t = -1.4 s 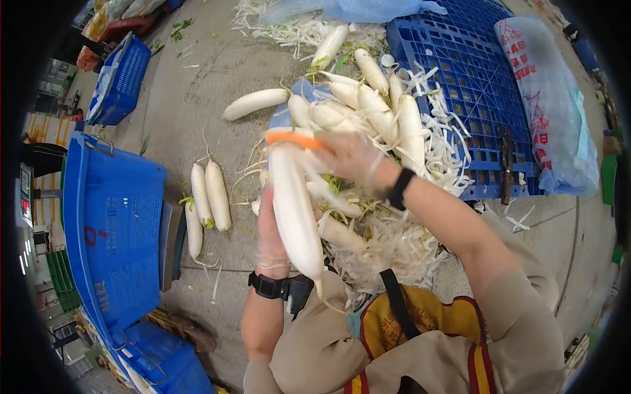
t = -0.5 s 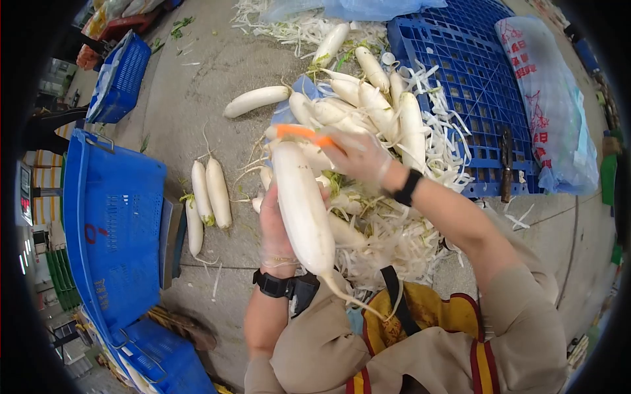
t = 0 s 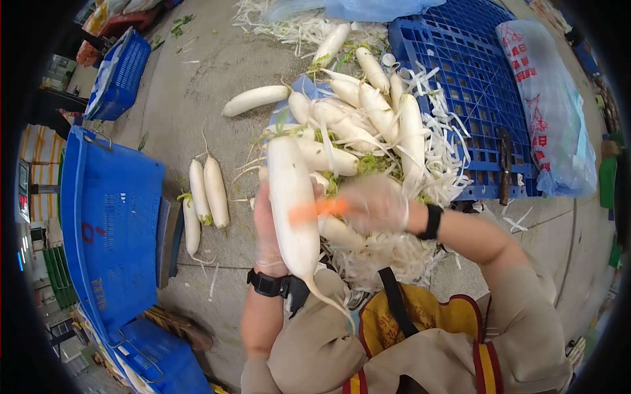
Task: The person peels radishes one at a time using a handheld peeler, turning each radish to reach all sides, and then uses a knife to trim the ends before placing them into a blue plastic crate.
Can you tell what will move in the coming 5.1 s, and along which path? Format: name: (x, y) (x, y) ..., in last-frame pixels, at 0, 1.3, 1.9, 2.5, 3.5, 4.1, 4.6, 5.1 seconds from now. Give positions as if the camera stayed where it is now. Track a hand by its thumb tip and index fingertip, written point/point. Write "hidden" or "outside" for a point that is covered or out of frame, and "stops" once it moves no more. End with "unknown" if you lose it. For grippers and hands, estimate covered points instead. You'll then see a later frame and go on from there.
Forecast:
orange handheld peeler: (317, 210) (343, 138) (364, 158) (351, 194) (367, 265) (317, 189) (335, 123) (322, 150)
white daikon radish: (294, 208) (232, 211) hidden hidden hidden hidden hidden hidden
white daikon radish: (339, 232) (339, 232) (339, 232) (327, 226) (311, 186) (282, 196) (313, 189) (317, 195)
left hand: (271, 178)/(303, 172) (204, 190)/(236, 173) (84, 221)/(92, 197) (307, 225)/(304, 217) (303, 179)/(347, 182) (274, 192)/(306, 185) (281, 183)/(318, 180) (281, 183)/(316, 180)
right hand: (338, 212)/(336, 204) (362, 151)/(367, 152) (381, 171)/(383, 166) (361, 206)/(364, 203) (349, 247)/(339, 240) (345, 199)/(342, 188) (352, 143)/(356, 143) (347, 164)/(346, 156)

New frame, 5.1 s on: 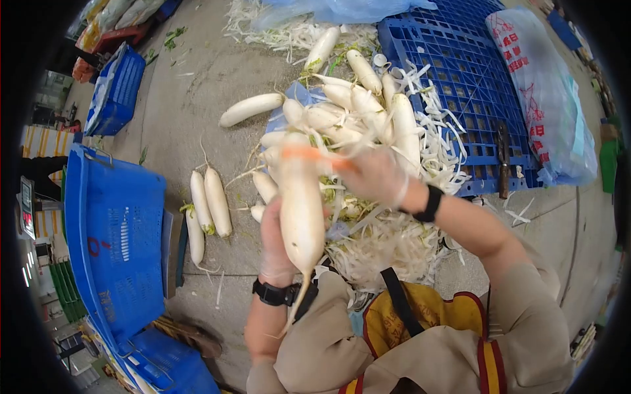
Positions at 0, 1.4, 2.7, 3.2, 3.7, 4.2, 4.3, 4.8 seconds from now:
orange handheld peeler: (314, 157) (314, 127) (325, 127) (319, 255) (317, 246) (318, 234) (307, 168) (331, 121)
white daikon radish: (301, 204) (307, 208) (322, 211) (279, 207) (285, 207) (296, 210) (306, 216) (302, 212)
left hand: (275, 192)/(309, 187) (282, 199)/(316, 192) (297, 201)/(329, 194) (255, 192)/(292, 181) (267, 191)/(299, 182) (275, 189)/(304, 182) (285, 192)/(315, 187) (281, 190)/(312, 183)
right hand: (338, 169)/(338, 161) (333, 136)/(342, 138) (347, 135)/(349, 131) (343, 244)/(343, 237) (340, 215)/(342, 208) (338, 232)/(342, 223) (329, 182)/(334, 175) (346, 133)/(347, 129)

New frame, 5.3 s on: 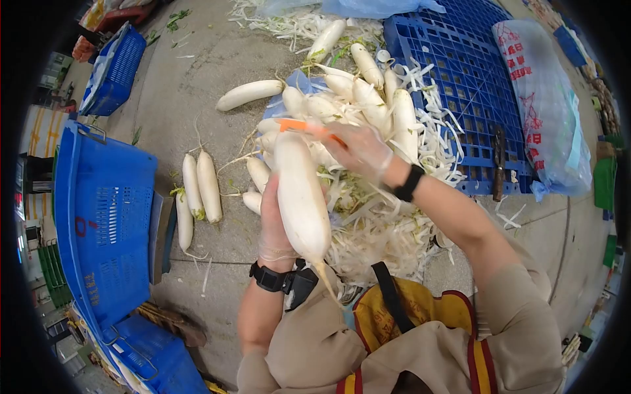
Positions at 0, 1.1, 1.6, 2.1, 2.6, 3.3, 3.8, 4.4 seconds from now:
orange handheld peeler: (310, 129) (308, 186) (318, 118) (295, 218) (305, 125) (312, 179) (299, 220) (308, 111)
white daikon radish: (301, 198) (302, 199) (305, 198) (268, 188) (293, 198) (305, 199) (282, 196) (302, 198)
left hand: (272, 171)/(306, 166) (278, 176)/(310, 170) (288, 178)/(315, 173) (246, 170)/(277, 161) (267, 176)/(299, 170) (279, 178)/(307, 173) (252, 180)/(287, 169) (276, 179)/(311, 171)
right hand: (324, 151)/(329, 146) (334, 193)/(333, 184) (333, 142)/(336, 138) (318, 219)/(318, 210) (323, 141)/(326, 134) (334, 197)/(338, 190) (320, 221)/(324, 211) (327, 135)/(328, 131)

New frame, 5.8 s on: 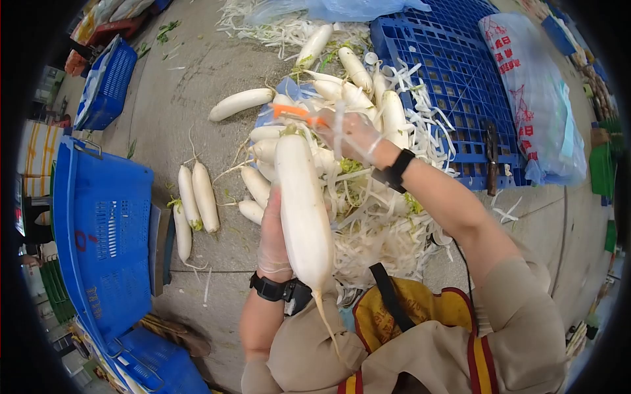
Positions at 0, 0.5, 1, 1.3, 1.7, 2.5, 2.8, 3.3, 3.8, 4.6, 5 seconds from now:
orange handheld peeler: (298, 113) (290, 132) (302, 131) (300, 124) (297, 186) (352, 156) (344, 174) (344, 195) (286, 193) (314, 253) (294, 233)
white daikon radish: (303, 210) (296, 209) (292, 210) (301, 212) (283, 206) (45, 217) hidden hidden hidden hidden hidden
white daikon radish with leafy top: (251, 211) (251, 211) (251, 211) (251, 211) (251, 211) (251, 211) (251, 211) (264, 220) (258, 209) (274, 183) (272, 193)
left hand: (276, 186)/(311, 181) (266, 183)/(303, 174) (265, 186)/(301, 176) (276, 188)/(311, 180) (254, 186)/(285, 174) (42, 268)/(44, 246) (118, 228)/(124, 216) (260, 208)/(260, 206) (270, 216)/(252, 198) (260, 182)/(285, 174) (255, 187)/(280, 179)
right hand: (316, 138)/(320, 129) (315, 155)/(322, 151) (321, 146)/(322, 141) (327, 147)/(330, 140) (328, 206)/(330, 199) (366, 170)/(369, 166) (356, 183)/(360, 180) (358, 204)/(361, 200) (291, 213)/(291, 195) (334, 250)/(324, 242) (321, 225)/(308, 216)

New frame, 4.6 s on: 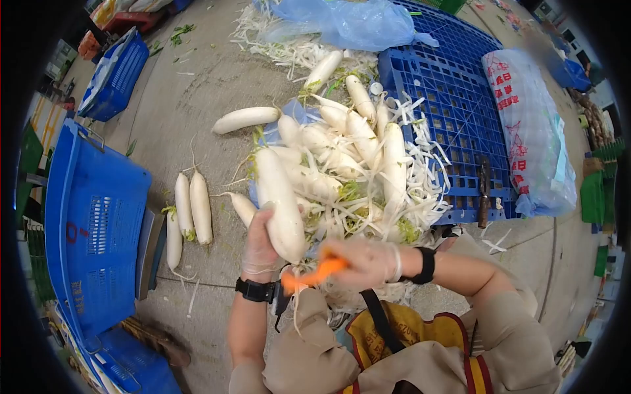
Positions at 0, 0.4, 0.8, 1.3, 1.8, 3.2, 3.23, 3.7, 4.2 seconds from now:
orange handheld peeler: (314, 275) (293, 254) (298, 250) (293, 198) (311, 139) (307, 210) (310, 239) (302, 241) (303, 198)
white daikon radish with leafy top: (279, 204) (276, 214) (280, 215) (288, 218) (303, 223) (285, 218) (282, 217) (286, 221) (295, 221)
left hand: (265, 202)/(289, 196) (260, 206)/(284, 200) (261, 204)/(291, 202) (267, 199)/(298, 198) (282, 205)/(312, 205) (255, 195)/(292, 189) (253, 195)/(290, 190) (259, 201)/(289, 193) (276, 208)/(304, 202)
right hand: (334, 273)/(324, 265) (320, 249)/(309, 239) (321, 245)/(322, 239) (315, 206)/(315, 197) (327, 160)/(328, 154) (327, 215)/(328, 213) (327, 225)/(327, 222) (324, 237)/(326, 233) (333, 204)/(325, 200)

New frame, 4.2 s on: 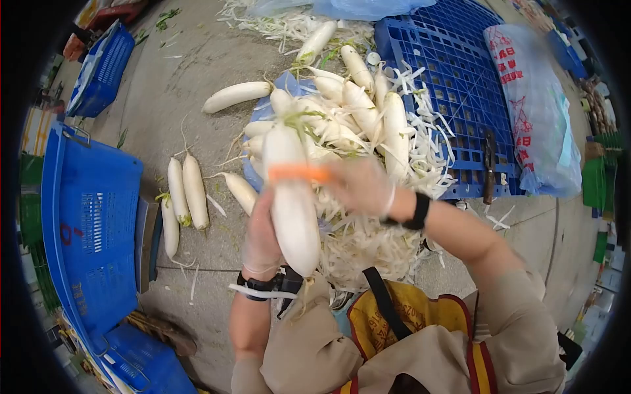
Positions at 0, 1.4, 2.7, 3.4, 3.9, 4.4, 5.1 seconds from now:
orange handheld peeler: (299, 173) (311, 249) (302, 139) (302, 167) (318, 223) (315, 266) (306, 115)
white daikon radish with leafy top: (291, 200) (278, 202) (304, 212) (290, 211) (292, 209) (285, 209) (301, 211)
left hand: (269, 187)/(300, 178) (255, 180)/(286, 169) (282, 186)/(311, 181) (257, 176)/(292, 171) (260, 179)/(297, 171) (257, 181)/(293, 173) (271, 182)/(307, 175)
right hand: (332, 179)/(322, 176) (331, 222)/(333, 214) (324, 161)/(325, 157) (323, 178)/(325, 173) (336, 222)/(329, 214) (333, 238)/(330, 230) (326, 138)/(328, 129)

